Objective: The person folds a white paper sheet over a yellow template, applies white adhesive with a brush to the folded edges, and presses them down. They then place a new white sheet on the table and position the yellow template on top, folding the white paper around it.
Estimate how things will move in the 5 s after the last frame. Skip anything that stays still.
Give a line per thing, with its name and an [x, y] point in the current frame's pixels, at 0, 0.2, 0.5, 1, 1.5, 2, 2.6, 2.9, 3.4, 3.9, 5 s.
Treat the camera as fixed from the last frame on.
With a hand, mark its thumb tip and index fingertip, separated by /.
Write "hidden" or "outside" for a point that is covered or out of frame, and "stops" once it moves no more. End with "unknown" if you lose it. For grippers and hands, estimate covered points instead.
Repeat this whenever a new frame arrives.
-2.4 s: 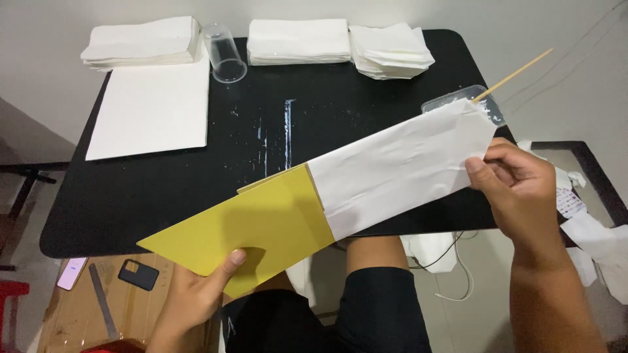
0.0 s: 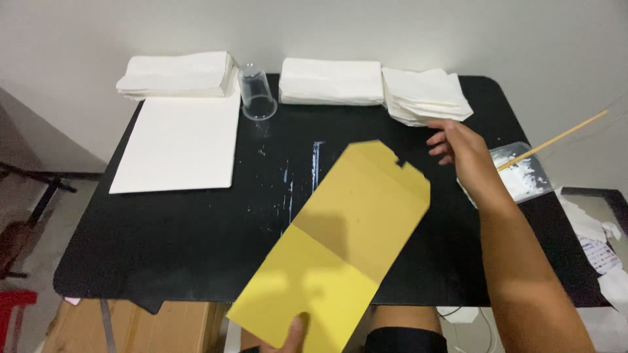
yellow cardboard template: hidden [352, 250] [371, 250] [372, 246] stops
white paper sheet: [181, 140] [181, 140] [181, 140] [181, 140] [183, 139] [187, 131] [177, 144] [178, 141] [170, 135] [140, 148] [276, 264]
right hand: [446, 125]/[431, 123] [420, 162]/[423, 141] [390, 193]/[391, 167] [385, 196]/[390, 159] [385, 197]/[392, 157] [387, 199]/[392, 158] [206, 133]/[204, 123] [204, 107]/[188, 106] [213, 97]/[206, 103] [215, 98]/[197, 93] [488, 229]/[478, 216]

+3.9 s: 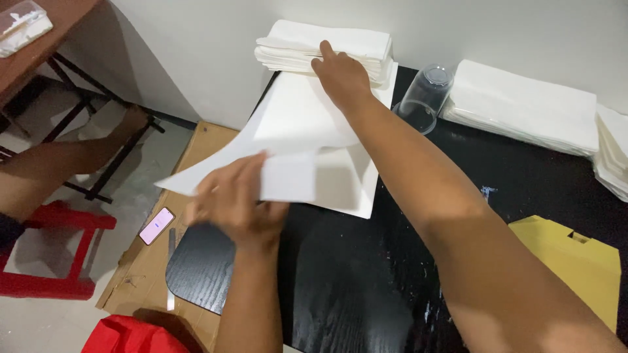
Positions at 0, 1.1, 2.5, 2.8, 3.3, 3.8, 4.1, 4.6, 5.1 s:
yellow cardboard template: [576, 277] [576, 277] [576, 277] outside outside outside outside outside outside
white paper sheet: [280, 147] outside outside outside outside [590, 288] [588, 306] outside outside
left hand: [265, 179]/[265, 158] [326, 346]/outside [529, 249]/[535, 205] [535, 243]/[577, 206] [563, 277]/[564, 264] outside outside [537, 311]/[531, 302] [522, 252]/[518, 246]
right hand: [348, 86]/[329, 76] outside outside outside outside outside outside outside outside/[624, 322]

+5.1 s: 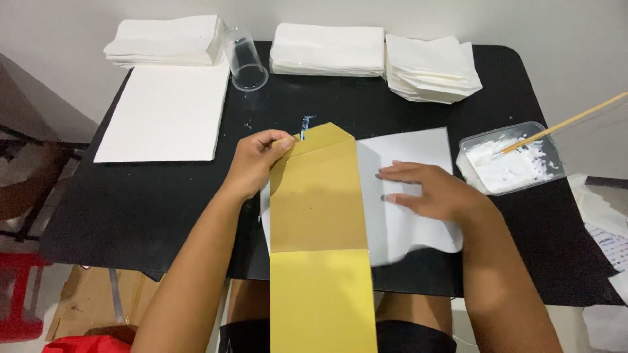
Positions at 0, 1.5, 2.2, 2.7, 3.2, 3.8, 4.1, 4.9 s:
yellow cardboard template: [319, 250] [341, 209] stops
white paper sheet: [381, 191] [389, 164] [350, 111] stops
left hand: [290, 142]/[294, 141] [334, 119]/[335, 119] [337, 124]/[338, 123] [341, 132]/[336, 115] [355, 202]/[358, 139] [360, 203]/[358, 147] [362, 203]/[359, 148] [346, 194]/[335, 137]
right hand: [391, 197]/[382, 176] [396, 163]/[392, 145] [389, 164]/[391, 144] [381, 173]/[391, 144] stops

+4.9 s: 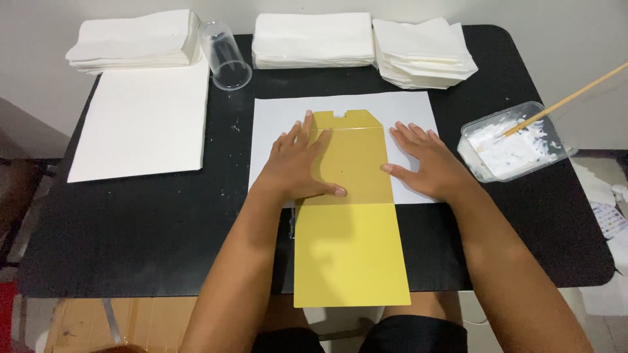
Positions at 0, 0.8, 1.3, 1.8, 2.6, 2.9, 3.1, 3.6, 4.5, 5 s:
yellow cardboard template: [348, 208] [347, 209] [348, 209] [341, 218] stops
white paper sheet: [343, 103] [343, 103] [343, 103] [387, 144] [363, 138] [357, 138] [357, 139] [349, 149] [352, 150] [356, 158]
left hand: [347, 192]/[330, 132] [346, 190]/[325, 135] [363, 179]/[342, 129] [361, 179]/[343, 129] [358, 177]/[341, 130] [356, 173]/[339, 130] [329, 151]/[332, 121] [346, 155]/[341, 125] [344, 192]/[342, 145] [368, 183]/[367, 144]
right hand: [383, 164]/[390, 131] [383, 161]/[390, 132] [390, 153]/[411, 123] [404, 135]/[418, 122] [354, 196]/[373, 167] [358, 197]/[361, 186] [350, 196]/[345, 189] [363, 204]/[362, 180] [373, 211]/[382, 190] [373, 212]/[380, 193]

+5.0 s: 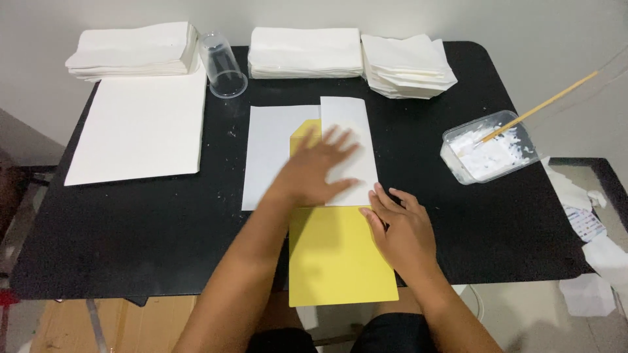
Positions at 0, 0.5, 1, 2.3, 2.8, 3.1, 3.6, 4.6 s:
white paper sheet: [348, 162] [348, 168] [340, 140] [281, 167] [278, 162] [277, 161] [282, 158] [327, 152]
left hand: [359, 184]/[358, 149] [378, 129]/[372, 105] [365, 193]/[370, 162] [270, 121]/[251, 105] [272, 116]/[258, 93] [257, 120]/[253, 116] [282, 136]/[277, 135] [330, 164]/[327, 157]
right hand: [365, 212]/[370, 195] [365, 215]/[371, 195] [373, 211]/[372, 195] [317, 138]/[321, 119] [318, 139]/[322, 119] [318, 139]/[322, 119] [319, 139]/[321, 118] [333, 131]/[329, 110]

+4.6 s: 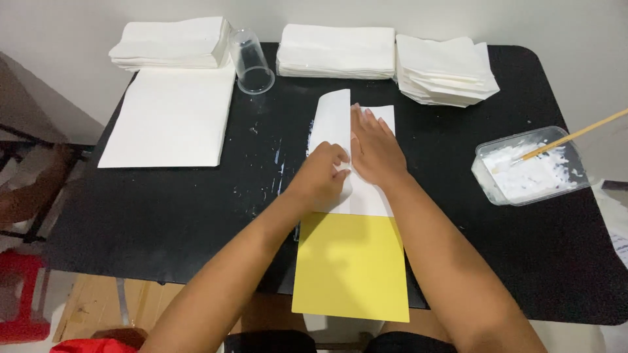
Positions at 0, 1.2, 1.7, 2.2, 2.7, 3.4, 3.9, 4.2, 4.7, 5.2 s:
yellow cardboard template: [350, 255] [350, 255] [350, 255] [305, 253] [352, 264] [356, 281] [376, 351] outside outside outside
white paper sheet: [345, 157] [369, 150] [354, 163] [361, 159] [369, 160] [375, 151] [409, 183] [404, 188] [397, 190] [401, 195]
left hand: [347, 169]/[346, 162] [356, 180]/[352, 160] [355, 176]/[351, 151] [361, 176]/[354, 146] [366, 180]/[363, 152] [346, 167]/[353, 154] [360, 207]/[367, 187] [362, 221]/[364, 195] [366, 233]/[361, 206] [382, 236]/[338, 186]
right hand: [354, 136]/[352, 113] [304, 142]/[308, 133] [309, 105]/[315, 95] [357, 314]/[337, 286] [401, 317]/[363, 292] [392, 349]/[389, 311] [455, 273]/[442, 266] [451, 279]/[450, 266] [439, 280]/[444, 265] [439, 277]/[447, 264]

